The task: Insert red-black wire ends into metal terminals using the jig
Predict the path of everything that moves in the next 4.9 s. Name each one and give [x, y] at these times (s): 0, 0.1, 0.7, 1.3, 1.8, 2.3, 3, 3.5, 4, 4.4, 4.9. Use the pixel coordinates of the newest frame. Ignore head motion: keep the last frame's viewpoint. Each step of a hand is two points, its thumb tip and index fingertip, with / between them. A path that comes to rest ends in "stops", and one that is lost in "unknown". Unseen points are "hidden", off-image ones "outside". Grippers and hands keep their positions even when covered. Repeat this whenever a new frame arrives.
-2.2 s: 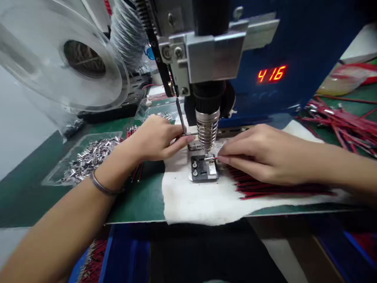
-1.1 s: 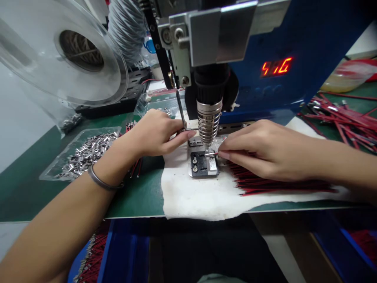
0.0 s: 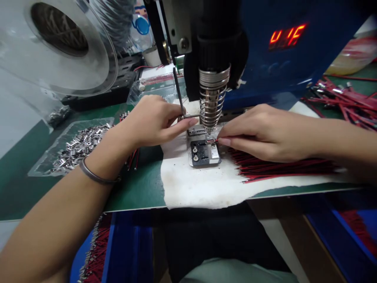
red-black wire with metal terminal: [215, 141] [215, 141] [214, 142] [216, 143] [217, 143] [217, 142] [217, 142] [216, 142] [221, 140] [224, 144] [224, 138]
left hand: [195, 122]/[165, 127] [195, 120]/[166, 126] [196, 121]/[168, 126] [201, 122]/[166, 127] [199, 121]/[168, 125] [196, 124]/[170, 127] [194, 124]/[173, 127] [196, 124]/[170, 126] [195, 124]/[170, 130] stops
right hand: [219, 141]/[228, 151] [219, 142]/[226, 151] [219, 145]/[222, 151] [218, 147]/[220, 153] [219, 146]/[219, 153] [218, 146]/[225, 150] [218, 147]/[221, 153] [218, 145]/[221, 154] [226, 143]/[231, 153] [229, 147]/[246, 154] [232, 139]/[227, 138]

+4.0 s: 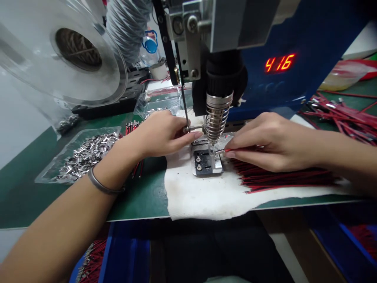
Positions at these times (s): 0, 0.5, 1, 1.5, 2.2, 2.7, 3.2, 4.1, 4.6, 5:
red-black wire with metal terminal: [224, 150] [227, 154] [227, 149] [223, 151] [223, 152] [223, 152] [222, 153] [222, 154] [222, 154] [223, 158]
right hand: [229, 153]/[234, 163] [232, 157]/[248, 164] [235, 150]/[230, 148] [232, 151]/[231, 152] [231, 149]/[228, 152] [232, 149]/[229, 154] [230, 154]/[227, 156] [230, 153]/[227, 157] [230, 156]/[227, 159] [229, 159]/[229, 161]

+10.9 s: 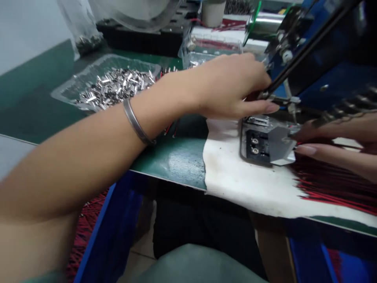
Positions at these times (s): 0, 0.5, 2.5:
red-black wire with metal terminal: [289, 144] [289, 144] [288, 152]

